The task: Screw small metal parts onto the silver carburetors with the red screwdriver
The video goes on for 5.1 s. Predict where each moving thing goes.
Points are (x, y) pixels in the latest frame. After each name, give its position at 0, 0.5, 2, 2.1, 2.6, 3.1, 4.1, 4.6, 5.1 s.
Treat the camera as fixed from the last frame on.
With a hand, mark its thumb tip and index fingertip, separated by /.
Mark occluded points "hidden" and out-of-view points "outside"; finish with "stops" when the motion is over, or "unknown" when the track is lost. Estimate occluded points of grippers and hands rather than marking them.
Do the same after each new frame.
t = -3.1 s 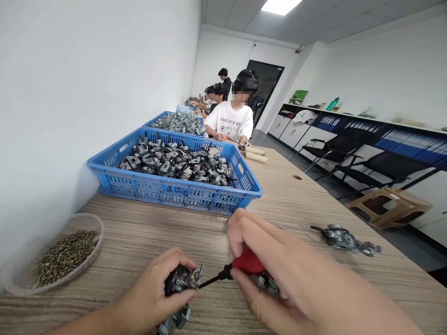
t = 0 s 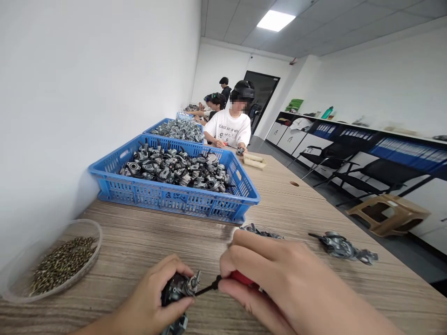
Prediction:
red-handled screwdriver: (234, 277) (236, 277) (231, 266) (235, 262) (229, 245) (225, 243) stops
right hand: (224, 269)/(233, 287) (245, 275)/(239, 291) (222, 263)/(232, 275) (234, 260)/(239, 269) (227, 241)/(228, 248) (224, 240)/(227, 247) (232, 245)/(224, 250) (216, 243)/(226, 249) (231, 248)/(219, 238)

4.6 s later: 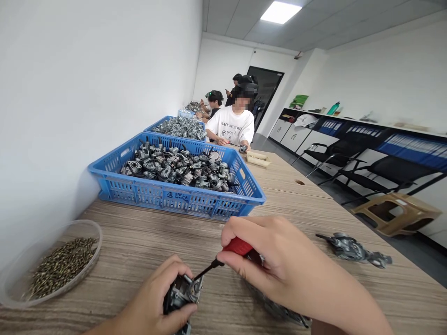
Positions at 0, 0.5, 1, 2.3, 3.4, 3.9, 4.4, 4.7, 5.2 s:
red-handled screwdriver: (230, 251) (232, 249) (233, 263) (225, 234) (209, 312) outside outside outside (417, 326)
silver carburetor with black hose: (181, 300) (183, 299) (182, 299) (182, 294) (166, 334) hidden outside (435, 329) (416, 294)
left hand: (187, 304)/(192, 285) (188, 301)/(195, 283) (187, 299)/(195, 282) (189, 295)/(189, 282) (160, 250)/(174, 254) (159, 246)/(169, 250) (174, 259)/(166, 244) (172, 258)/(164, 243) (173, 260)/(167, 245)
right hand: (221, 250)/(232, 256) (237, 255)/(225, 245) (236, 263)/(234, 272) (217, 225)/(225, 228) (189, 328)/(192, 286) outside unknown

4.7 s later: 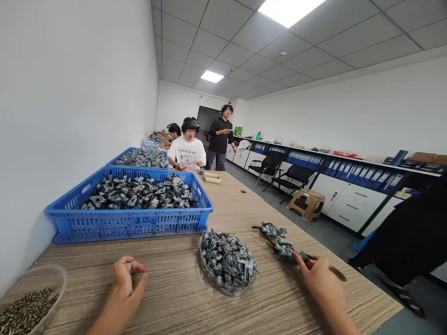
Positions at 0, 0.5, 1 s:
red-handled screwdriver: (308, 265) (290, 258) (269, 250)
silver carburetor with black hose: (286, 251) (278, 237) (278, 237)

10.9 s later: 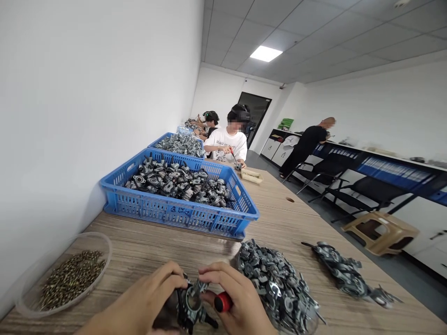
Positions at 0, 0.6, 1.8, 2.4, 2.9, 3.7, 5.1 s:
red-handled screwdriver: (223, 302) (216, 301) (226, 292) (219, 304) (214, 306) (213, 301) (222, 302)
silver carburetor with black hose: (189, 303) (184, 299) (187, 308) (185, 317) (180, 307) (179, 292) outside
small metal lever part: (203, 285) (198, 297) (205, 280) (198, 296) (196, 298) (195, 291) (201, 300)
left hand: (167, 330)/(187, 291) (173, 330)/(181, 268) (163, 306)/(183, 313) (168, 332)/outside (146, 313)/(189, 305) (152, 268)/(156, 272) outside/(192, 314)
right hand: (204, 293)/(198, 281) (193, 309)/(195, 293) (202, 285)/(207, 281) (197, 311)/(195, 290) (192, 311)/(193, 299) (194, 299)/(192, 286) (197, 309)/(203, 303)

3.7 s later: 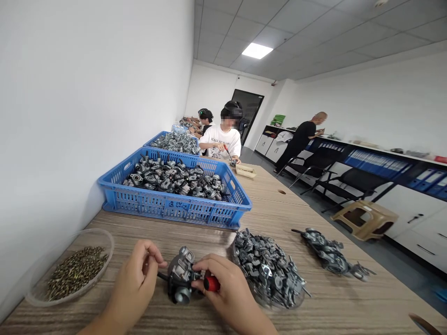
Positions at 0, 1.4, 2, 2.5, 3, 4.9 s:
red-handled screwdriver: (212, 283) (220, 281) (223, 282) (222, 279) (219, 280) (235, 256)
silver carburetor with black hose: (181, 277) (187, 314) (186, 315) (187, 305) stops
small metal lever part: (196, 276) (201, 283) (200, 288) (198, 279) stops
left hand: (155, 257)/(158, 260) outside/(193, 294) outside/(194, 291) (174, 330)/(195, 280) (180, 333)/(192, 280) (93, 263)/(88, 269)
right hand: (194, 282)/(193, 271) (198, 288)/(203, 284) (198, 294)/(203, 286) (200, 285)/(201, 275) (201, 283)/(199, 259) (227, 247)/(226, 239)

